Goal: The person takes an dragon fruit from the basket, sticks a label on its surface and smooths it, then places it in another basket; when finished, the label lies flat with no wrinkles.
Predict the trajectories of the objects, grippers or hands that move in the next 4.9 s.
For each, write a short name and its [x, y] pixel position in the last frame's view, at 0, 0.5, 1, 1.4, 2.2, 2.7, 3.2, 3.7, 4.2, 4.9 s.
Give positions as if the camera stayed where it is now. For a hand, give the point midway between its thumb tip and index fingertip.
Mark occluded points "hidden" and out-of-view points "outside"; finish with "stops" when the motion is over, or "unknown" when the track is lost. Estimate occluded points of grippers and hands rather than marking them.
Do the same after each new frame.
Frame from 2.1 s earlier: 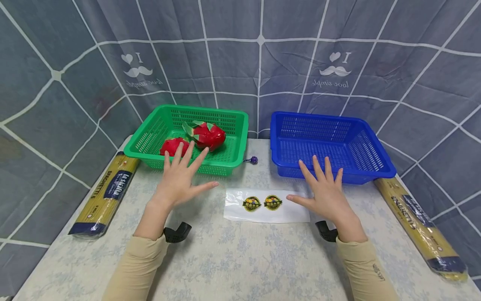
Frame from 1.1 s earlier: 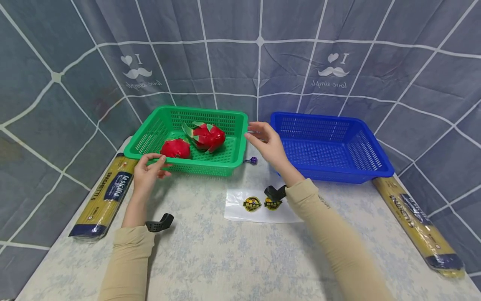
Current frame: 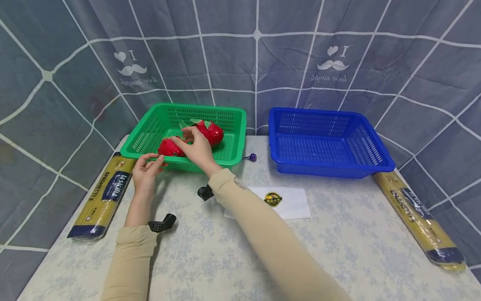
right hand: [174, 134] [172, 144] [172, 144] [171, 143] [171, 143] [173, 145] [171, 143] [171, 141] [170, 140] [177, 131]

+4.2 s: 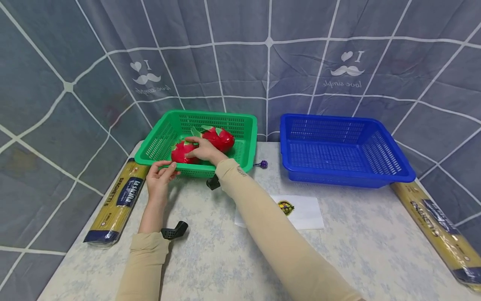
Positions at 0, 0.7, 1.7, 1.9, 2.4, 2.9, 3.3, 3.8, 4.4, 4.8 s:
red dragon fruit: [185, 153] [192, 152] [230, 160] [248, 176] [280, 220] [280, 243] [277, 247] stops
left hand: [170, 163] [169, 163] [171, 163] [173, 161] [240, 188] [272, 232] [268, 237] [263, 238] [253, 212] [254, 216]
right hand: [182, 146] [189, 137] [239, 138] [257, 156] [287, 200] [281, 227] [281, 236] [287, 236] [292, 205] [293, 206]

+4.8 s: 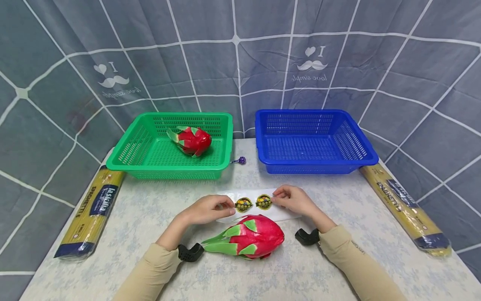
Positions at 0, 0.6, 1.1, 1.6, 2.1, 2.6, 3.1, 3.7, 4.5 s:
red dragon fruit: [253, 237] [253, 237] [253, 237] [255, 235] [251, 224] stops
round yellow and black label: [264, 201] [264, 200] [268, 196] [267, 195] [265, 214] [264, 216] [263, 215] [258, 221] [257, 221]
left hand: [232, 211] [231, 212] [234, 208] [254, 232] [247, 213] [247, 207] [245, 205] [254, 208] [256, 216]
right hand: [271, 199] [269, 199] [272, 192] [269, 193] [267, 208] [267, 212] [266, 213] [252, 213] [252, 209]

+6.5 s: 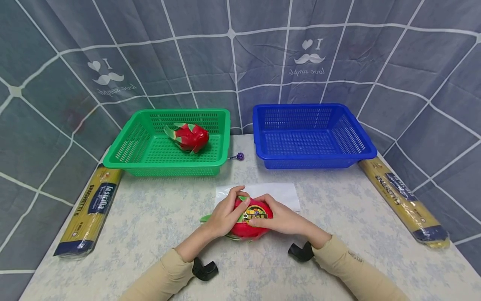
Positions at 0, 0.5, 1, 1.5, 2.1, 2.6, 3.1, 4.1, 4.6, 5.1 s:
red dragon fruit: [249, 219] [254, 205] [256, 205] [251, 208] [254, 207] [251, 205] [252, 205] [259, 209] [292, 160] [320, 129]
round yellow and black label: [255, 215] [261, 204] [263, 216] [261, 224] [263, 224] [258, 224] [257, 223] [270, 214] [310, 162] [329, 128]
left hand: [245, 194] [247, 202] [252, 205] [244, 207] [244, 206] [246, 206] [246, 207] [252, 201] [239, 158] [257, 156]
right hand: [249, 211] [255, 196] [256, 205] [254, 213] [257, 211] [254, 212] [257, 209] [265, 205] [305, 157] [329, 126]

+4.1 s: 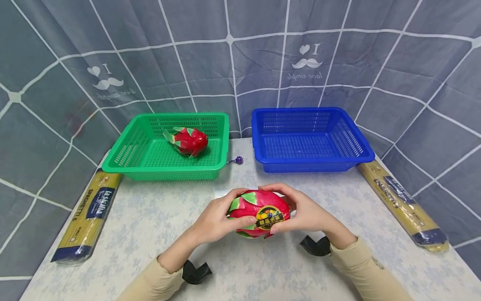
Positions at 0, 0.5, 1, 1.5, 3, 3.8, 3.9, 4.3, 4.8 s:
red dragon fruit: [258, 213] [290, 163] [318, 133] [320, 137] [313, 147] stops
round yellow and black label: [269, 218] [308, 165] [327, 132] [326, 134] [316, 150] stops
left hand: [250, 205] [238, 162] [256, 160] [257, 156] [200, 106] [184, 119] [185, 120] [186, 126] [188, 130]
right hand: [264, 209] [303, 161] [328, 130] [327, 131] [260, 134] [221, 163] stops

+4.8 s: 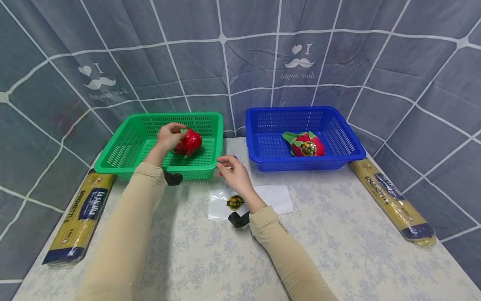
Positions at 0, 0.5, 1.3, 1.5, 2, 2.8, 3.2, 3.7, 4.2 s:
red dragon fruit: [186, 142] [181, 135] [237, 158] [247, 178] [251, 213] [255, 227] stops
left hand: [182, 130] [173, 123] [240, 166] [244, 188] [235, 211] [237, 230] [217, 208] [214, 199] [214, 200]
right hand: [214, 162] [219, 159] [252, 149] [262, 169] [262, 207] [264, 221] [265, 197] [246, 183] [240, 197]

